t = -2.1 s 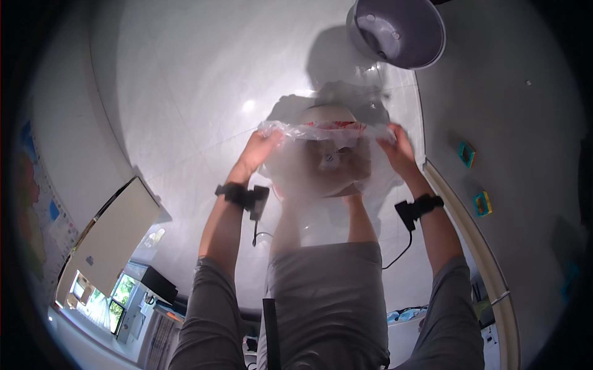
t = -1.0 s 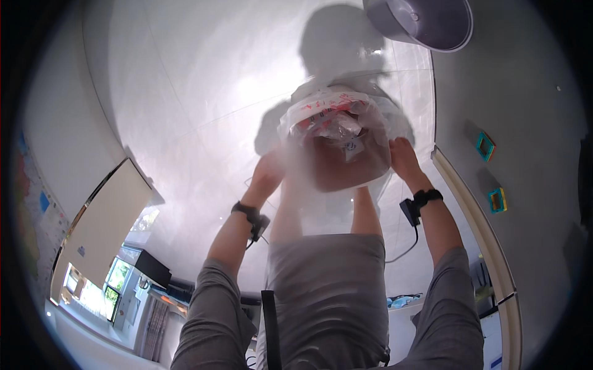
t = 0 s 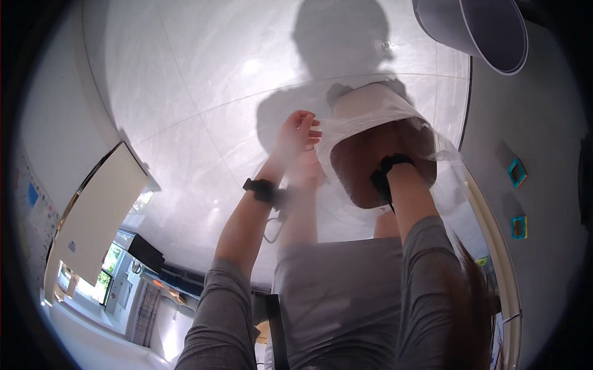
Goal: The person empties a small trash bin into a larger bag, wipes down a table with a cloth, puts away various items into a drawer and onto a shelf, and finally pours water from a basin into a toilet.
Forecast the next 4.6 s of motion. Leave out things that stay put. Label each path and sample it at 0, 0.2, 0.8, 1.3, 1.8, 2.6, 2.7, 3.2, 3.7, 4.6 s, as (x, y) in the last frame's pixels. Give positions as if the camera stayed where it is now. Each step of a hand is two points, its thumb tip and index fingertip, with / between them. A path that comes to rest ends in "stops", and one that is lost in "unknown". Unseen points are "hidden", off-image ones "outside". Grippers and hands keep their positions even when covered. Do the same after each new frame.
small pinkish-brown trash bin: (380, 153) (380, 153) (388, 211) outside outside outside outside (501, 352) (526, 330) (542, 297)
translucent plastic bin liner with red print: (380, 148) (381, 148) (391, 201) outside outside outside outside (501, 351) (526, 329) (541, 297)
left hand: (310, 116)/(314, 117) (323, 134)/(315, 129) (323, 196)/(327, 177) outside outside outside outside/(498, 365) (501, 358)/(504, 352) (519, 332)/(521, 327) (544, 298)/(545, 291)
right hand: (365, 133)/(370, 118) (372, 133)/(376, 115) (481, 202)/(466, 189) outside outside outside outside (490, 353)/(488, 350) (514, 338)/(514, 335) (534, 303)/(535, 300)

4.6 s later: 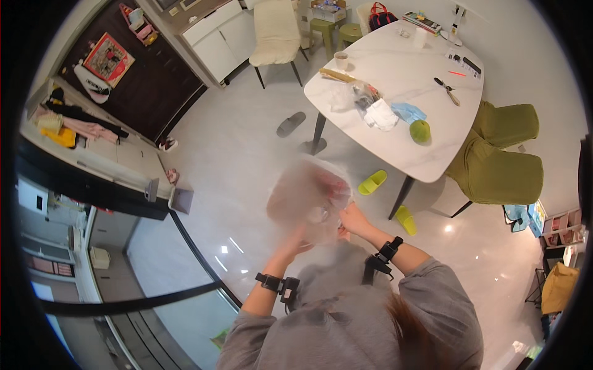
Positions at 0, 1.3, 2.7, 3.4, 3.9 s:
small pinkish-brown trash bin: (308, 199) (313, 176) (265, 147) (276, 103) (303, 89)
translucent plastic bin liner with red print: (310, 197) (313, 174) (267, 145) (278, 104) (305, 89)
long yellow wrapper with white paper: (337, 76) (337, 76) (337, 76) (337, 79) (315, 79)
white tissue: (381, 115) (379, 129) (385, 123) stops
left hand: (304, 226)/(303, 224) (293, 168)/(286, 182) (249, 157)/(250, 158) (255, 103)/(256, 106) (287, 83)/(284, 88)
right hand: (341, 211)/(340, 215) (386, 134)/(386, 131) (291, 171)/(290, 167) (342, 94)/(350, 79) (325, 92)/(328, 87)

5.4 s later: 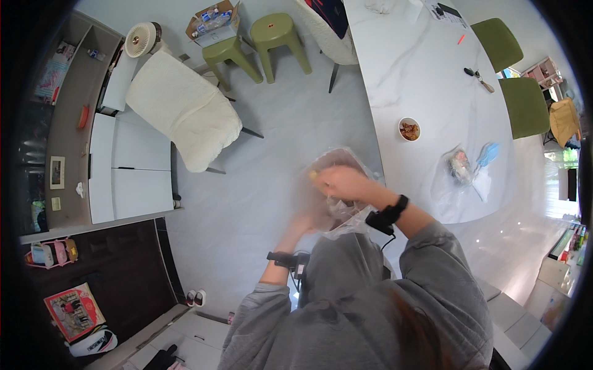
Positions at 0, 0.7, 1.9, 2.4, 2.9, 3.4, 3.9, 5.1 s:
small pinkish-brown trash bin: (334, 192) (333, 179) (363, 246) (334, 332) (295, 349) (285, 355) (345, 336) (381, 210)
translucent plastic bin liner with red print: (336, 192) (335, 182) (364, 244) (336, 330) (295, 347) (285, 353) (345, 334) (382, 209)
long yellow wrapper with white paper: (317, 177) hidden (410, 218) stops
paper cup with food scraps: (409, 129) (357, 153) (390, 208) stops
left hand: (319, 213)/(320, 212) (318, 194)/(319, 194) (334, 232)/(324, 225) (331, 322)/(333, 317) (310, 347)/(311, 345) (299, 360)/(297, 359) (338, 311)/(345, 310) (346, 235)/(343, 234)
right hand: (326, 190)/(322, 185) (361, 169)/(366, 135) (364, 282)/(360, 277) (307, 339)/(308, 334) (273, 348)/(274, 343) (267, 347)/(271, 344) (323, 350)/(326, 345) (371, 229)/(372, 230)

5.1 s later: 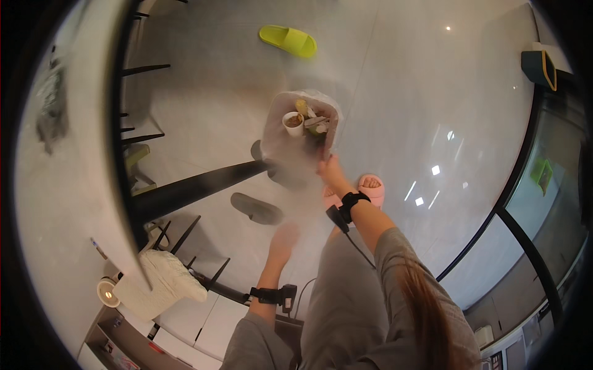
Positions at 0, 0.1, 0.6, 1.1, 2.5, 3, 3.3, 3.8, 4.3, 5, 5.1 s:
white paper cup: (43, 104) (43, 104) (43, 104) (43, 104) (43, 104) (43, 104) (43, 104) (43, 104) (43, 104) (53, 87) (47, 86)
left hand: (293, 223)/(296, 217) (297, 214)/(298, 210) (302, 171)/(308, 173) (314, 175)/(323, 176) (237, 331)/(239, 320) (216, 328)/(220, 320) (190, 328)/(194, 318) (137, 301)/(139, 291) (72, 209)/(75, 200) (59, 87)/(56, 75) (54, 87)/(48, 80)
right hand: (325, 158)/(330, 153) (318, 168)/(326, 163) (372, 118)/(375, 116) (370, 110)/(373, 110) (262, 308)/(275, 294) (202, 327)/(215, 314) (166, 326)/(177, 315) (104, 250)/(117, 243) (44, 146)/(53, 147) (37, 120)/(44, 119) (40, 110)/(46, 109)

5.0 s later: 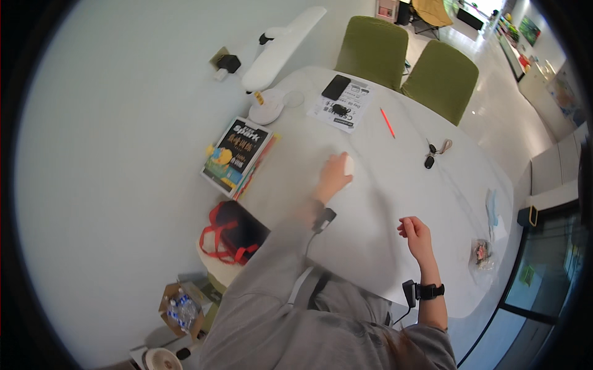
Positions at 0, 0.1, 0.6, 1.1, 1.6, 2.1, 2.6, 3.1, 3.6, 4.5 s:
white paper cup: (346, 166) (322, 145) (299, 129) (279, 115) stops
black smartphone: (335, 87) (335, 87) (335, 87) (335, 87) (351, 125) (354, 127) (249, 139) (233, 140) stops
printed paper sheet: (341, 104) (341, 104) (341, 104) (348, 106) (363, 141) (364, 141) (349, 143) stops
red pencil: (387, 122) (387, 122) (387, 122) (387, 122) (387, 122) (387, 122) (387, 122) (387, 122) (389, 131) (350, 158)
small black hair clip: (340, 110) (340, 110) (340, 110) (340, 110) (340, 110) (340, 110) (340, 110) (340, 110) (340, 110) (336, 154)
left hand: (348, 175)/(341, 150) (322, 156)/(317, 134) (285, 124)/(277, 105) (305, 125)/(288, 105) (349, 139)/(340, 128) (342, 141)/(340, 139) (257, 143)/(250, 144) (249, 149)/(235, 151) (335, 183)/(325, 167) (340, 163)/(343, 153)
right hand: (408, 220)/(402, 222) (401, 208)/(396, 211) (354, 157)/(358, 151) (348, 155)/(353, 139) (360, 207)/(363, 187) (365, 209)/(367, 188) (364, 213)/(363, 194) (358, 206)/(359, 188) (391, 154)/(394, 145) (425, 168)/(432, 160)

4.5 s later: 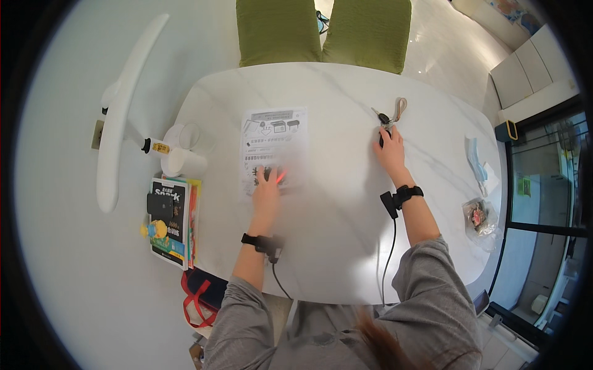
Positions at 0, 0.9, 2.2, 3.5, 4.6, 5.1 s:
red pencil: (281, 177) (410, 304) hidden hidden hidden hidden
bunch of keys with strap: (387, 123) (441, 265) outside hidden hidden hidden
small black hair clip: (266, 174) (372, 260) hidden hidden hidden hidden
left hand: (273, 184)/(272, 171) (378, 265)/(371, 255) outside unknown
right hand: (377, 143)/(383, 131) (444, 270)/(444, 271) outside unknown

